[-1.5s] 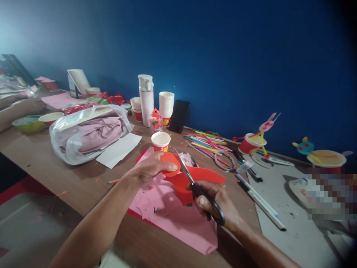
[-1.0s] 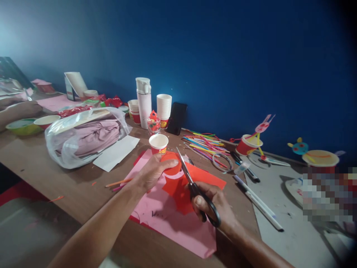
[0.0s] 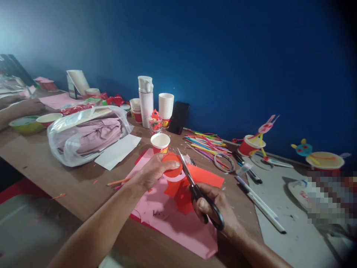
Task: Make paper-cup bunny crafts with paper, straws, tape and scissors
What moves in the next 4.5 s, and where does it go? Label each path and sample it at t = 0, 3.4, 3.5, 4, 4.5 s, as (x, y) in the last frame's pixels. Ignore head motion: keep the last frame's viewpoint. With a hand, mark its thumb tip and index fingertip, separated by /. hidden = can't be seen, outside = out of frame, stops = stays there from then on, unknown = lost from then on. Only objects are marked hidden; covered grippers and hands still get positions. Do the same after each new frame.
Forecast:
right hand: (197, 200)/(194, 203) (194, 199)/(188, 195) stops

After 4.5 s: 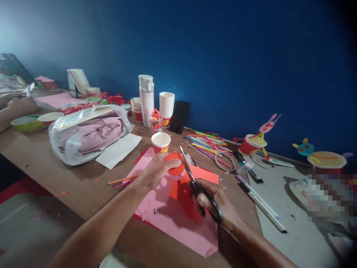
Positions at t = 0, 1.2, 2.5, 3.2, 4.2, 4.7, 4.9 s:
left hand: (183, 162)/(180, 167) (182, 168)/(177, 171) (181, 168)/(179, 169) (178, 164)/(176, 166) (180, 167)/(177, 168) (179, 169)/(176, 169) (180, 166)/(178, 167)

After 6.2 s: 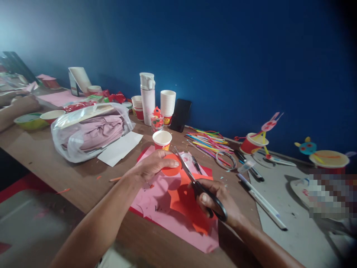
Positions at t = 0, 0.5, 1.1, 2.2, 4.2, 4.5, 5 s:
black-handled scissors: (197, 186) (198, 187) (198, 186) (197, 185) (201, 186) (202, 186) (204, 180)
left hand: (179, 164)/(177, 163) (181, 168)/(180, 167) (181, 165)/(179, 166) (183, 165)/(178, 168) (182, 171)/(183, 167) (184, 169)/(179, 171) (181, 165)/(180, 164)
right hand: (199, 196)/(191, 195) (198, 200)/(191, 195) (199, 195)/(191, 192) (200, 197)/(193, 196) (200, 199)/(195, 194) (201, 197)/(196, 192) (203, 190)/(200, 188)

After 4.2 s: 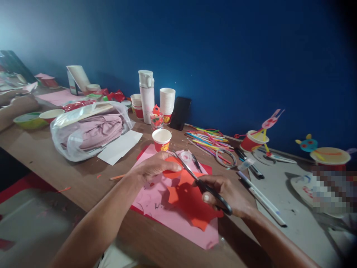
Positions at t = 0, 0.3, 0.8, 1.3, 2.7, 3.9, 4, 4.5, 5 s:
black-handled scissors: (201, 184) (202, 183) (204, 178) (210, 167) (204, 171) stops
small orange paper circle: (173, 167) (174, 166) (173, 163) (181, 157) (184, 161) stops
left hand: (182, 168)/(183, 165) (183, 167)/(179, 169) (181, 163)/(179, 162) (181, 151)/(188, 156) (192, 164)/(198, 168) (192, 166)/(195, 179) (193, 166)/(197, 176) (191, 167)/(194, 182) (192, 166)/(197, 171)
right hand: (200, 196)/(195, 192) (201, 194)/(196, 189) (203, 187)/(199, 186) (209, 170)/(203, 172) (206, 193)/(202, 166) (205, 192)/(203, 171) (205, 193)/(203, 170) (206, 189)/(202, 171) (205, 188)/(203, 169)

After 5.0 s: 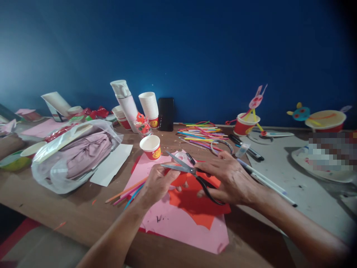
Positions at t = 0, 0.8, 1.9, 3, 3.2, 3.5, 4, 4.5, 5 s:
black-handled scissors: (196, 173) (197, 174) (196, 175) (205, 166) (204, 167) (203, 167) (202, 168) (200, 167) (207, 164)
small orange paper circle: (170, 168) (171, 167) (171, 168) (174, 175) (175, 168) (176, 166) (165, 161) (155, 158) (157, 193)
left hand: (182, 170)/(188, 175) (180, 169)/(188, 178) (181, 171)/(182, 180) (180, 170)/(187, 165) (171, 158)/(183, 157) (167, 154)/(183, 154) (160, 152)/(172, 149) (151, 149)/(163, 146) (161, 177)/(169, 189)
right hand: (202, 189)/(196, 170) (205, 187)/(197, 172) (203, 192)/(196, 173) (204, 178)/(198, 162) (203, 177)/(198, 163) (206, 172)/(203, 166) (201, 176)/(203, 167) (204, 173)/(203, 165) (203, 167)/(201, 160)

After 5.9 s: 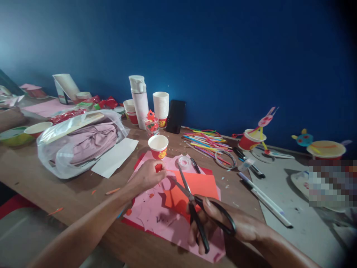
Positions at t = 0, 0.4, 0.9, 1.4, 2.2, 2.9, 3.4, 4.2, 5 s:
black-handled scissors: (194, 203) (187, 201) (198, 187) (196, 188) (194, 188) (195, 187) (207, 174) (217, 169) (214, 166)
small orange paper circle: (160, 168) (162, 170) (152, 164) (143, 102) (147, 112) (147, 117) (157, 135) (178, 175) (157, 157)
left hand: (165, 171)/(161, 176) (171, 176)/(170, 181) (161, 165)/(159, 172) (149, 105)/(149, 103) (148, 117)/(149, 118) (152, 118)/(151, 119) unknown
right hand: (198, 202)/(195, 220) (194, 194)/(184, 229) (195, 188)/(192, 197) (192, 192)/(191, 197) (191, 191)/(187, 195) (193, 189)/(190, 195) (207, 183)/(202, 173) (226, 177)/(221, 170) (199, 194)/(196, 181)

